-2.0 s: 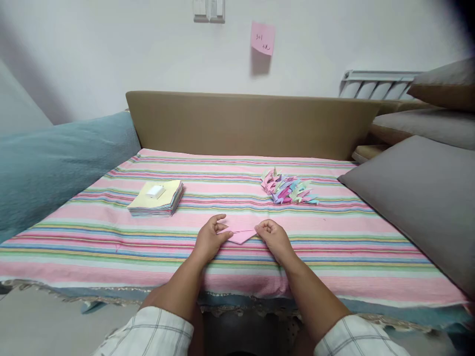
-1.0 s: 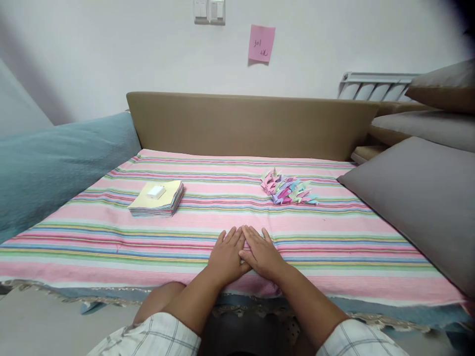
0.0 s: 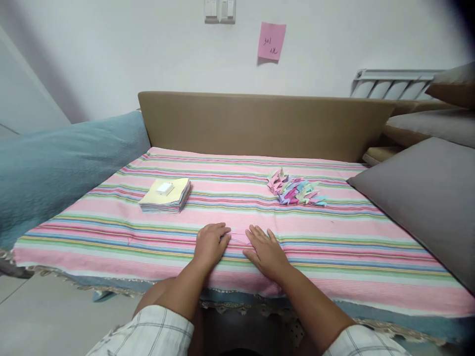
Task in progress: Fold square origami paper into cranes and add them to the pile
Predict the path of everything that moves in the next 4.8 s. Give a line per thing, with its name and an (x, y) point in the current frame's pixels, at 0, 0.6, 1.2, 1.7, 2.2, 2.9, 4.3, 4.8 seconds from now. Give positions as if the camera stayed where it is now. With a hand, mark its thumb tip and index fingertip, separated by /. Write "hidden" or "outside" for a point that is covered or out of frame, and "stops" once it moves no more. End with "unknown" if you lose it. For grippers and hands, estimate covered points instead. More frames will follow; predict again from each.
left hand: (229, 235)/(232, 230) (229, 234)/(230, 234) (229, 234)/(232, 236) (229, 234)/(231, 237) (217, 237)/(225, 234) (237, 244)/(244, 231) (229, 250)/(239, 242) (231, 243)/(234, 237)
right hand: (244, 250)/(245, 231) (247, 233)/(245, 228) stops

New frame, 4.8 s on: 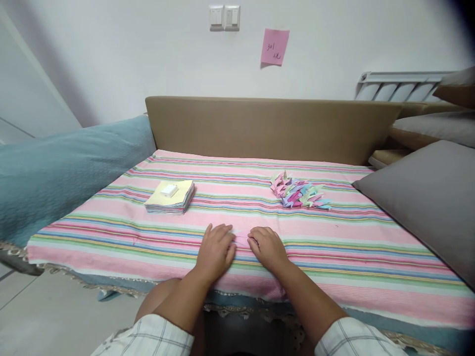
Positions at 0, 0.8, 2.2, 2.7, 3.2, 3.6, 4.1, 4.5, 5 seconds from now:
partly folded pink origami paper: (242, 240) (254, 239) (254, 239) (256, 242) (255, 240) (254, 242) (256, 242) stops
left hand: (234, 245)/(237, 239) (247, 259)/(254, 245) (246, 243)/(251, 235) (263, 272)/(257, 240) stops
right hand: (250, 239)/(248, 238) (265, 236)/(262, 234) (260, 233)/(258, 234) (259, 238)/(251, 232) (259, 240)/(251, 226) (258, 242)/(249, 228) (265, 247)/(255, 231) (263, 245)/(254, 233) (274, 243)/(265, 236)

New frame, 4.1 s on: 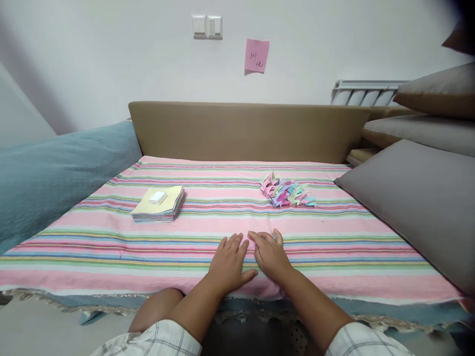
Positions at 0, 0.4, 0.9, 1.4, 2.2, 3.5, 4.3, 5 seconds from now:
partly folded pink origami paper: (249, 244) (250, 244) (252, 242) (248, 241) (255, 240) (246, 248) (243, 245) (239, 245)
left hand: (255, 274)/(250, 242) (255, 273)/(251, 240) (255, 272)/(250, 241) (256, 271)/(249, 241) (256, 272)/(250, 241) (244, 266)/(245, 246) (245, 268)/(246, 250) (234, 259)/(236, 248)
right hand: (258, 248)/(248, 233) (256, 246)/(247, 236) (266, 244)/(258, 238) (259, 256)/(248, 242) (270, 246)/(263, 239) (244, 266)/(247, 240) (251, 253)/(243, 247) (252, 240)/(253, 244)

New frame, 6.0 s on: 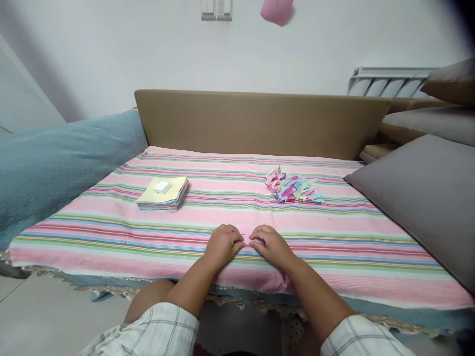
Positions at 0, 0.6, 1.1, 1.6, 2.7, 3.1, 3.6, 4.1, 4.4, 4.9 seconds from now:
left hand: (245, 244)/(244, 242) (245, 239)/(240, 241) (243, 236)/(238, 240) (243, 238)/(239, 237) (240, 237)/(248, 238) (240, 236)/(248, 237) (241, 242)/(250, 242) (235, 243)/(242, 243) (233, 243)/(240, 243) (243, 253)/(251, 245)
right hand: (251, 243)/(249, 240) (251, 239)/(251, 241) (252, 236)/(254, 241) (252, 236)/(253, 237) (258, 242)/(245, 241) stops

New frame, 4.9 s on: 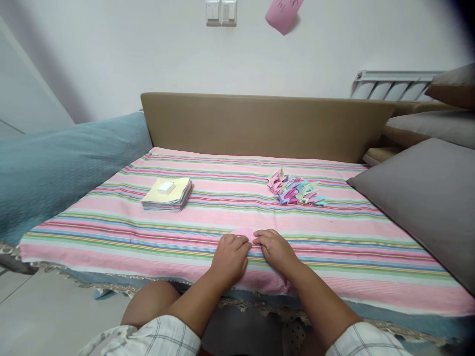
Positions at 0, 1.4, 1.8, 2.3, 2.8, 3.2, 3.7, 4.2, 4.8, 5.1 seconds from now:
left hand: (244, 254)/(253, 246) (246, 249)/(251, 251) (244, 249)/(247, 246) (245, 245)/(242, 247) (243, 244)/(242, 247) (241, 242)/(245, 242) (242, 242)/(251, 243) stops
right hand: (263, 243)/(251, 244) (261, 248)/(253, 242) (254, 248)/(253, 247) (254, 244)/(254, 248) (255, 242)/(255, 246) (255, 242)/(253, 240) (257, 242)/(254, 241) (264, 243)/(255, 246) (261, 244)/(251, 244) (253, 243)/(247, 235)

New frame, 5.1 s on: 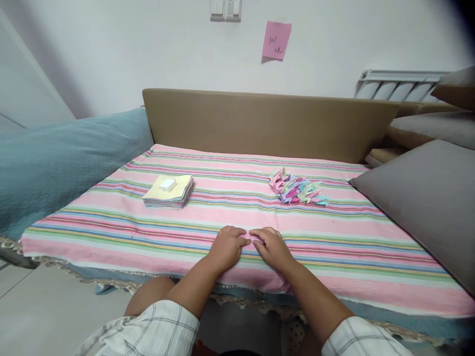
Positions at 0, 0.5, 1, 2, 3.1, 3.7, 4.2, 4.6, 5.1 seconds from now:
partly folded pink origami paper: (249, 237) (248, 238) (246, 238) (248, 238) (251, 228) (248, 232) (251, 235) (251, 235) (254, 239)
left hand: (243, 244)/(253, 243) (238, 244)/(247, 245) (238, 245)/(246, 244) (246, 248)/(247, 244) (248, 238)/(233, 211) (248, 231)/(240, 221) (243, 242)/(249, 241) (251, 261)/(252, 244) (251, 261)/(253, 244)
right hand: (254, 241)/(248, 233) (258, 243)/(248, 244) (257, 243)/(248, 245) (258, 247)/(248, 244) (256, 231)/(257, 232) (249, 237)/(253, 233) (253, 236)/(256, 234) (251, 238)/(253, 236) (252, 230)/(257, 235)

